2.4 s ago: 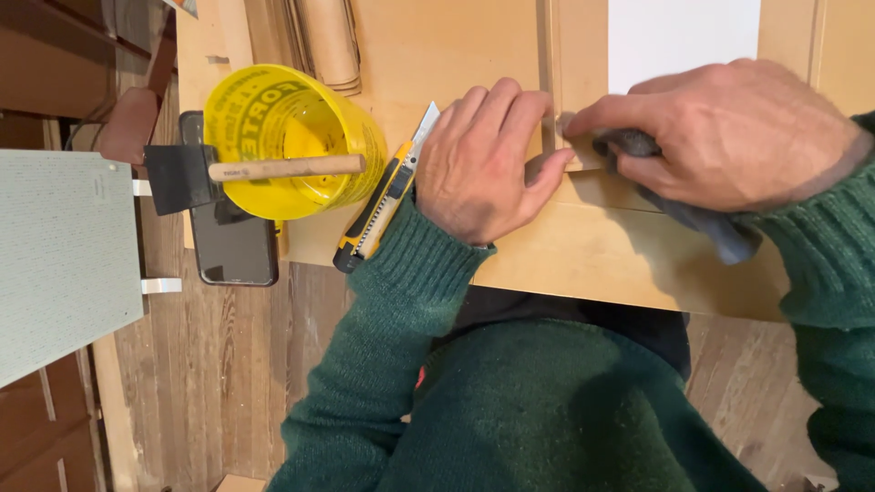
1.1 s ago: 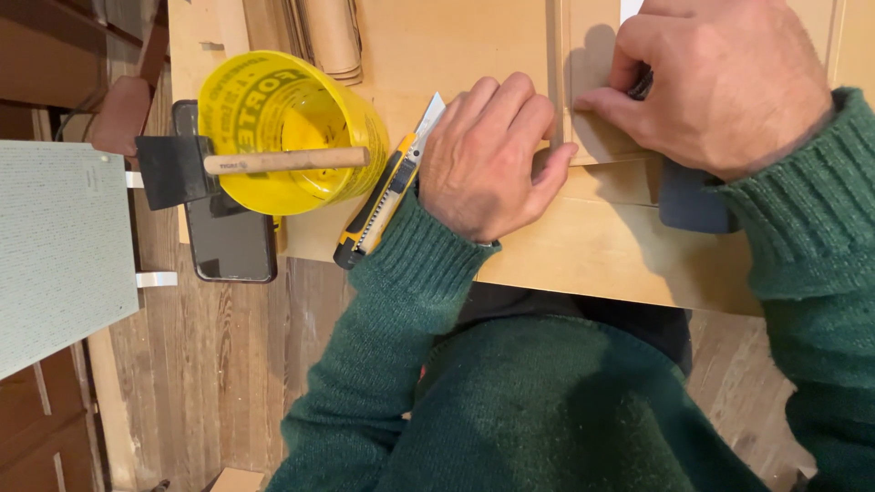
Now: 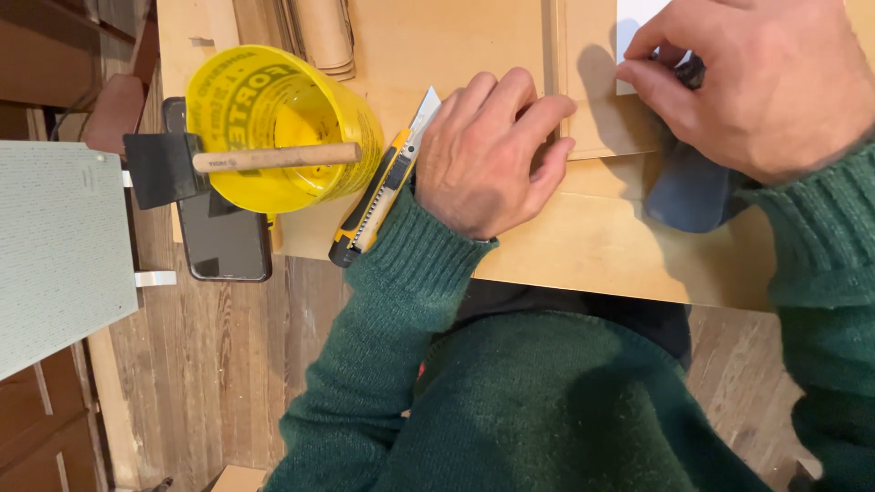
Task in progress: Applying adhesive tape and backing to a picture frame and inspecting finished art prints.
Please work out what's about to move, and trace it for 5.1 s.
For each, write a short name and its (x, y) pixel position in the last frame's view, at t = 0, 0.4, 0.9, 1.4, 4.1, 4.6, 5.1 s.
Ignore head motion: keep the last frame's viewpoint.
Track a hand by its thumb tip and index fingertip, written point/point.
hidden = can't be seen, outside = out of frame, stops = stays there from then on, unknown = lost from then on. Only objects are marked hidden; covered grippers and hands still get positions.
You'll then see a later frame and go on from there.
left hand: (562, 145)/(559, 111) (565, 145)/(562, 116) (563, 145)/(542, 111) (565, 147)/(543, 119) (579, 173)/(550, 98) (575, 171)/(550, 100) (591, 172)/(552, 101)
right hand: (625, 68)/(652, 49) (626, 77)/(645, 50) (618, 133)/(592, 108) (628, 93)/(592, 83) unknown

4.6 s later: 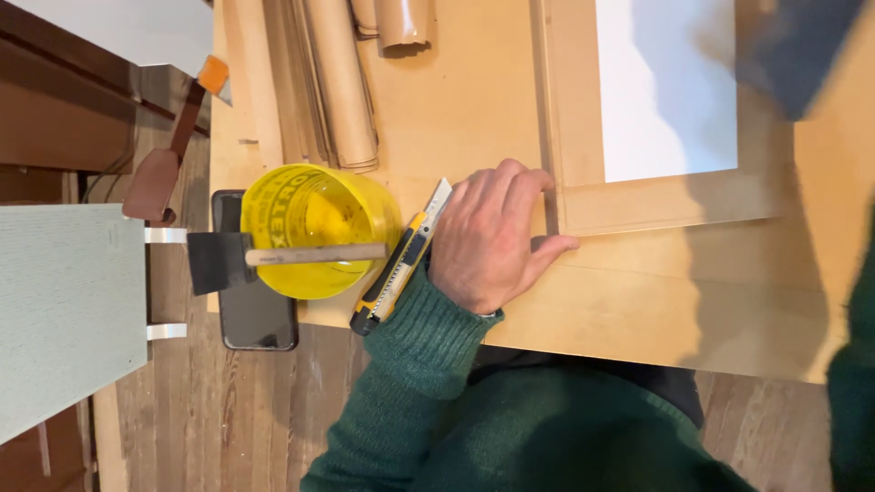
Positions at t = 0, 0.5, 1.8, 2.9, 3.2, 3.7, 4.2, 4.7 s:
wooden frame with purple print and taped back: (667, 89) (667, 89) (667, 89) hidden hidden hidden outside hidden
left hand: (569, 244)/(543, 184) (584, 245)/(545, 185) (571, 156)/(572, 105) unknown

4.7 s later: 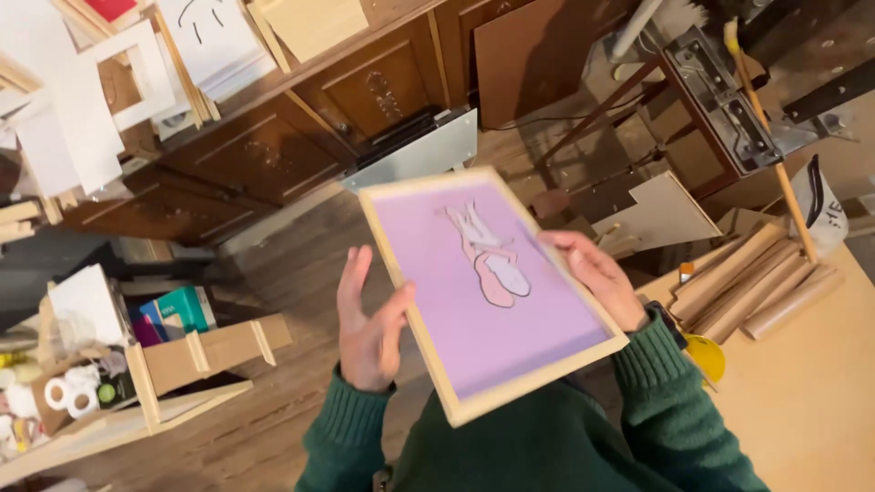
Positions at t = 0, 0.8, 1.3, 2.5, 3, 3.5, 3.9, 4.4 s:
wooden frame with purple print and taped back: (488, 284) (403, 79) (469, 51) outside outside outside outside (429, 155)
left hand: (408, 308)/(405, 283) (347, 128)/(354, 110) (390, 79)/(405, 49) (356, 225)/(354, 216) (340, 268)/(334, 261) (343, 263)/(339, 257) (353, 203)/(370, 206) (395, 165)/(433, 176)
right hand: (576, 250)/(539, 249) (476, 96)/(473, 68) outside outside outside unknown

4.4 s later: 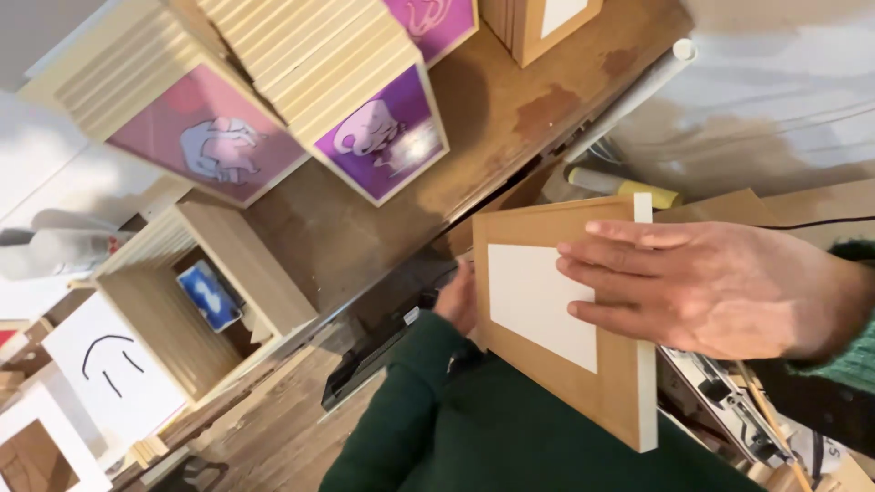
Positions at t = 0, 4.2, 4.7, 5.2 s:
wooden frame with purple print and taped back: (558, 307) (651, 142) (642, 127) (627, 103)
right hand: (643, 306)/(572, 274) (667, 157)/(677, 160) (661, 139)/(673, 140) (630, 140)/(639, 142)

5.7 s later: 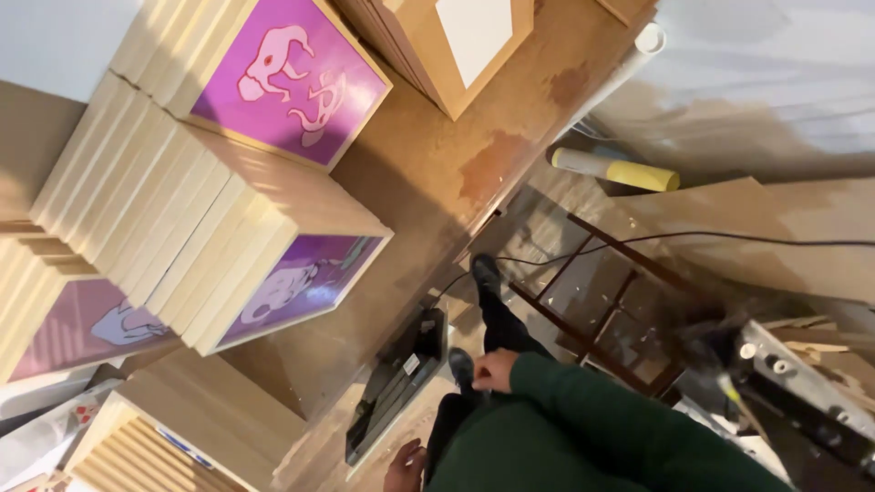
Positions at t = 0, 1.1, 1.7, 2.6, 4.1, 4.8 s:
left hand: (422, 454)/(417, 445) (479, 159)/(477, 161) (660, 241)/(641, 236) outside outside outside
right hand: (475, 387)/(479, 380) (606, 260)/(610, 263) (701, 391)/(701, 386) outside outside outside

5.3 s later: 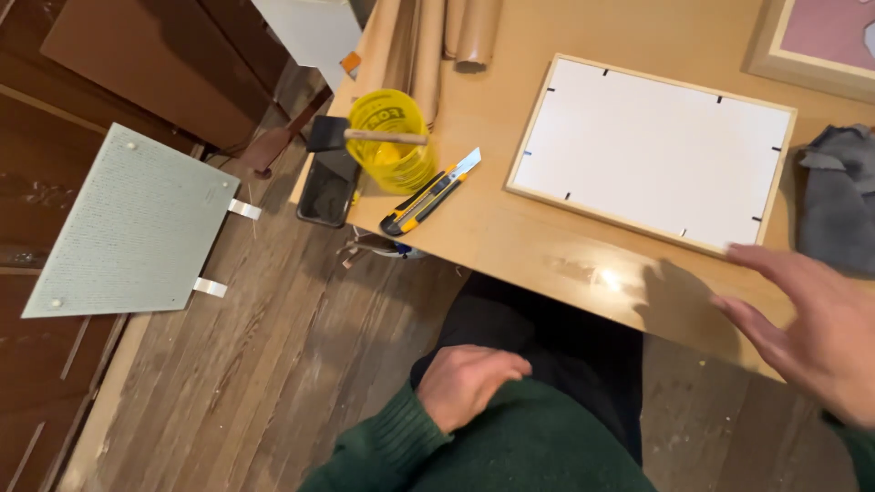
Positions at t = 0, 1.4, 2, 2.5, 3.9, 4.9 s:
strip of brown paper tape: hidden (416, 70) (477, 54) (650, 148) (683, 381) (660, 386)
left hand: (513, 378)/(519, 368) (501, 373)/(500, 335) (503, 371)/(499, 334) (495, 377)/(495, 332) (687, 412)/(706, 344) (675, 409)/(681, 341)
right hand: (725, 298)/(747, 242) (447, 112)/(435, 107) (526, 77)/(503, 72) (803, 154)/(806, 142) (744, 371)/(737, 364) (725, 380)/(719, 376)

